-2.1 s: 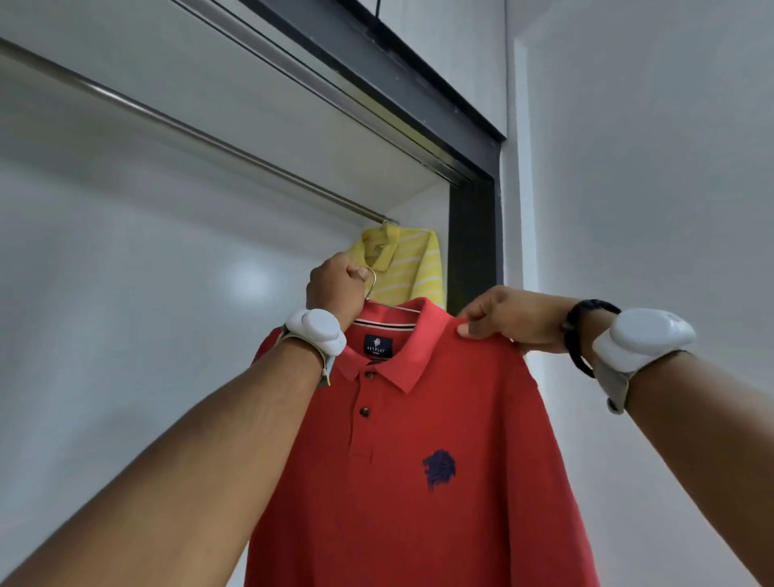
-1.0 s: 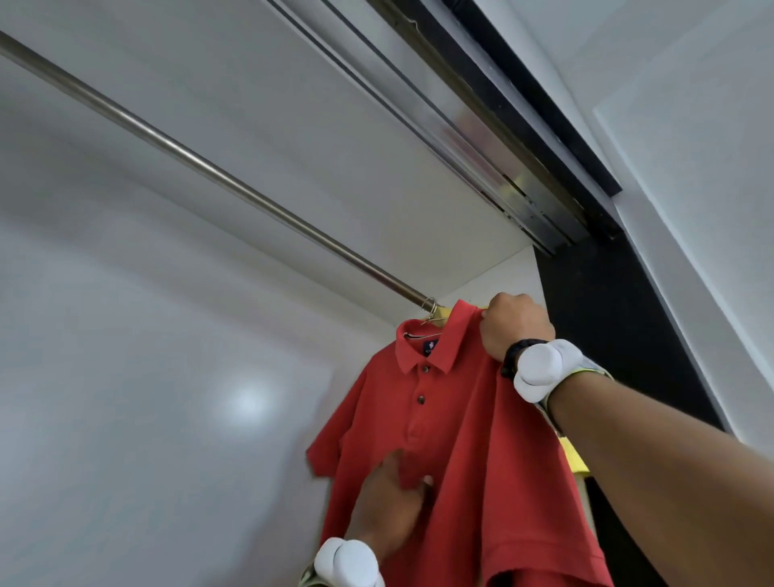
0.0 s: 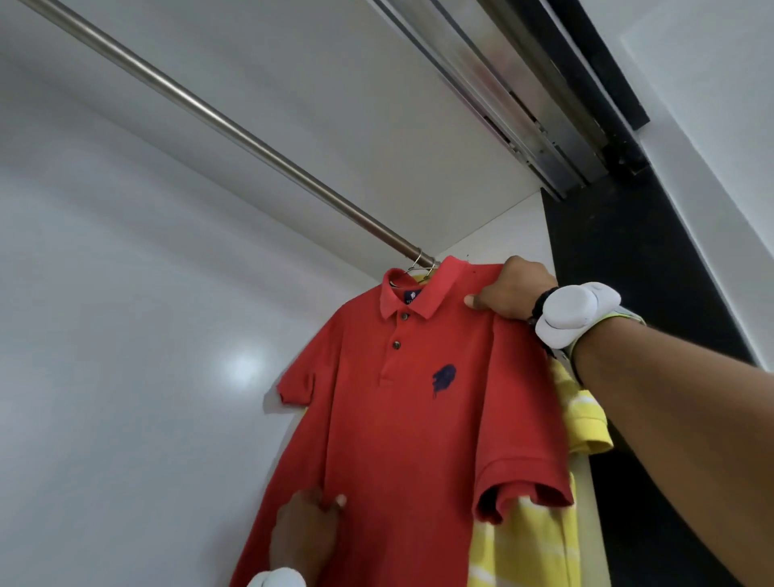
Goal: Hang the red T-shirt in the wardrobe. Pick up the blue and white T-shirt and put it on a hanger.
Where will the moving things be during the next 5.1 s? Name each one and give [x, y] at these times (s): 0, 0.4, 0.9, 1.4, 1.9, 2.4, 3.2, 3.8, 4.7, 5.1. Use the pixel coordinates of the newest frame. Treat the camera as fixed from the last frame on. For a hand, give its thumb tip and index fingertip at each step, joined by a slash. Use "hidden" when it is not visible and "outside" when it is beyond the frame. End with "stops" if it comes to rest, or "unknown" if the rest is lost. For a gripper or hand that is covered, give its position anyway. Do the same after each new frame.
red polo T-shirt: [411, 436] [398, 488] [348, 549] hidden hidden hidden hidden hidden hidden hidden
left hand: [341, 504]/[326, 522] [350, 570]/[328, 584] outside unknown
right hand: [467, 299]/[503, 289] [494, 346]/[543, 314] [638, 531]/[647, 448] unknown

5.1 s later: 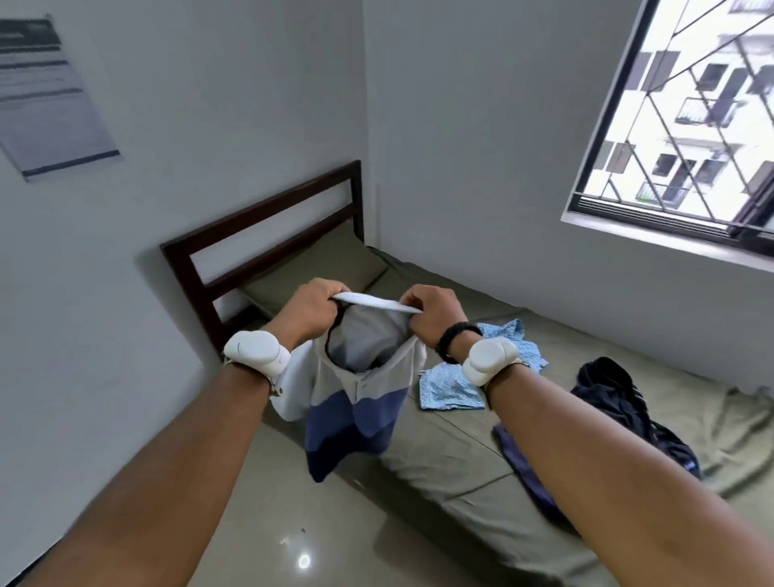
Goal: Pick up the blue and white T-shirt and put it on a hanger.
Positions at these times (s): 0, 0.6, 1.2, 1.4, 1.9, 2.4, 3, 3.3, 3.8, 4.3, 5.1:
blue and white polo T-shirt: [357, 387] [539, 436] [587, 497] [579, 500] [590, 470] [542, 388] [445, 368] [439, 392] [434, 366] [412, 362] [385, 371]
metal wire hanger: [708, 579] [708, 579] [708, 579] [740, 582] [740, 484] [698, 302] [598, 276] [548, 275] [532, 214] [509, 227] [373, 232]
left hand: [335, 309]/[356, 312] [626, 340]/[619, 353] [685, 433]/[683, 443] [681, 442]/[673, 452] [683, 391]/[671, 396] [625, 260]/[616, 256] [544, 216]/[534, 222] [552, 207]/[530, 201] [527, 288]/[532, 287] [503, 174]/[450, 220] [397, 210]/[332, 268]
right hand: [424, 319]/[406, 312] [643, 338]/[642, 332] [723, 541]/[731, 547] [721, 557]/[716, 555] [734, 456]/[738, 467] [689, 273]/[687, 283] [590, 242]/[588, 251] [535, 218]/[532, 237] [509, 208]/[514, 233] [524, 187]/[533, 153] [465, 203]/[460, 209]

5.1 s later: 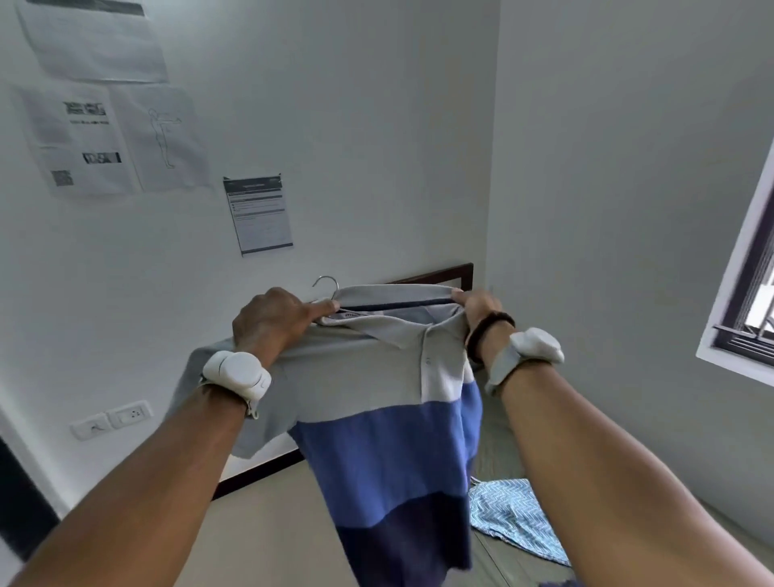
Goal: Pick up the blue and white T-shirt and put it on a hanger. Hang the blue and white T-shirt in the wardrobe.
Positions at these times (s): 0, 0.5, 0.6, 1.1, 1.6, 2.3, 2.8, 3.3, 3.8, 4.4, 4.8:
blue and white polo T-shirt: [381, 436] [335, 427] [323, 434] [321, 437] [272, 416] [20, 366] outside outside outside outside outside
metal wire hanger: [336, 309] [367, 310] [360, 313] [381, 303] [284, 294] [21, 242] outside outside outside outside outside
left hand: [340, 296]/[305, 326] [366, 280]/[325, 312] [365, 284]/[322, 311] [181, 317]/[185, 309] [214, 304]/[220, 309] outside outside outside outside outside outside
right hand: [443, 304]/[449, 309] [360, 275]/[361, 278] [355, 275]/[351, 280] [390, 270]/[373, 270] [302, 260]/[282, 261] [115, 248]/[118, 261] outside outside outside outside outside

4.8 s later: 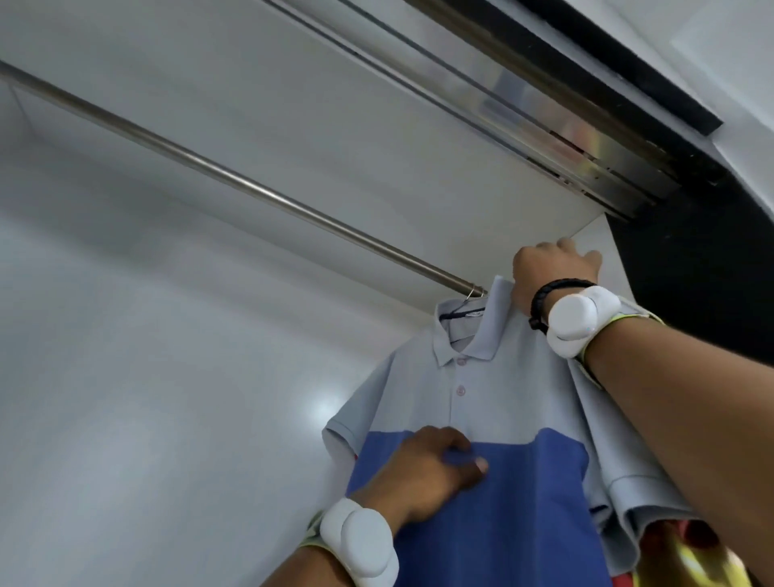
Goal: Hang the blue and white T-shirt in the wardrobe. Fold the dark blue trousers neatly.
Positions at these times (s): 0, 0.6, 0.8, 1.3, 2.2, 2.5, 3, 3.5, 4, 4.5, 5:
blue and white polo T-shirt: [490, 466] [424, 564] [411, 586] [411, 586] hidden hidden hidden hidden hidden hidden hidden
metal wire hanger: [467, 312] [445, 308] [445, 308] hidden hidden hidden hidden hidden hidden hidden hidden
left hand: [486, 464]/[473, 447] outside outside unknown
right hand: [531, 286]/[527, 280] outside outside unknown

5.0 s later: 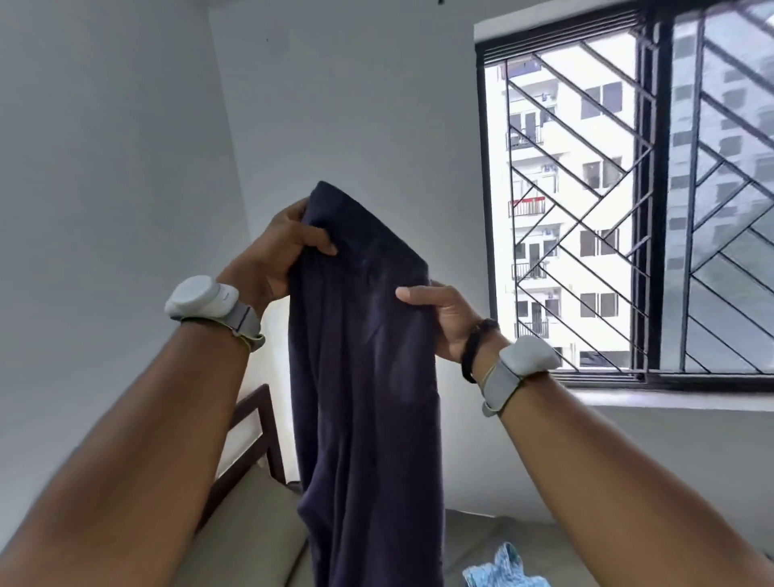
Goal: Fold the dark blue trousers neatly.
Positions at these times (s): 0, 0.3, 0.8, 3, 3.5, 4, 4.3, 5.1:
dark blue trousers: [369, 399] [396, 413] [397, 407] [405, 382] [425, 395] [445, 409] [437, 425] [737, 551]
left hand: [333, 258]/[348, 220] [319, 254]/[319, 242] [321, 241]/[315, 232] unknown
right hand: [393, 296]/[376, 287] [411, 296]/[429, 291] [503, 363]/[509, 361] [402, 156]/[393, 196] unknown

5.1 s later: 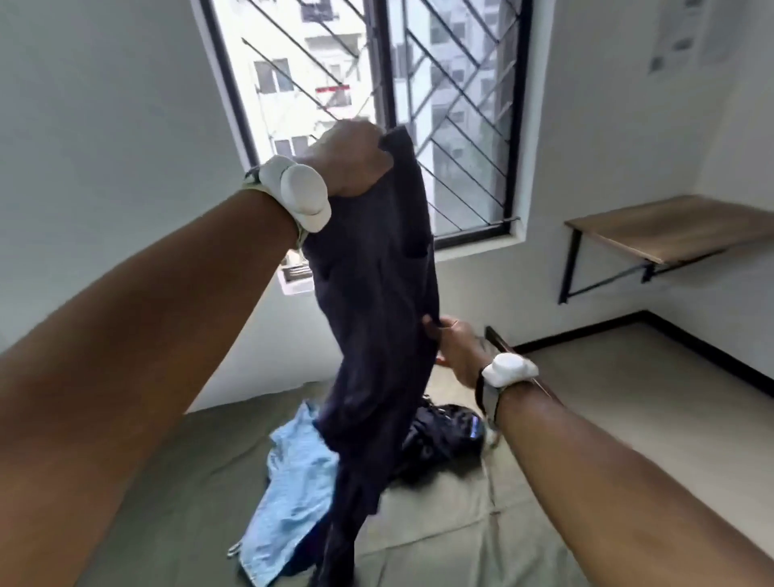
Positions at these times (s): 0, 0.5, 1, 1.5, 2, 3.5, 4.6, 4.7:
dark blue trousers: [375, 345] [412, 386] outside outside outside [457, 575] [424, 585] [424, 585]
left hand: [383, 154]/[371, 159] [309, 312]/[313, 321] outside [323, 576]/[323, 575] [468, 555]/[462, 543] [511, 505]/[501, 495] [414, 556]/[410, 555] [385, 562]/[383, 564]
right hand: [427, 311]/[424, 327] [431, 311]/[450, 332] outside/[349, 566] outside/[375, 563] [524, 555]/[506, 521] [543, 510]/[546, 514] [438, 556]/[424, 547] [424, 562]/[412, 541]

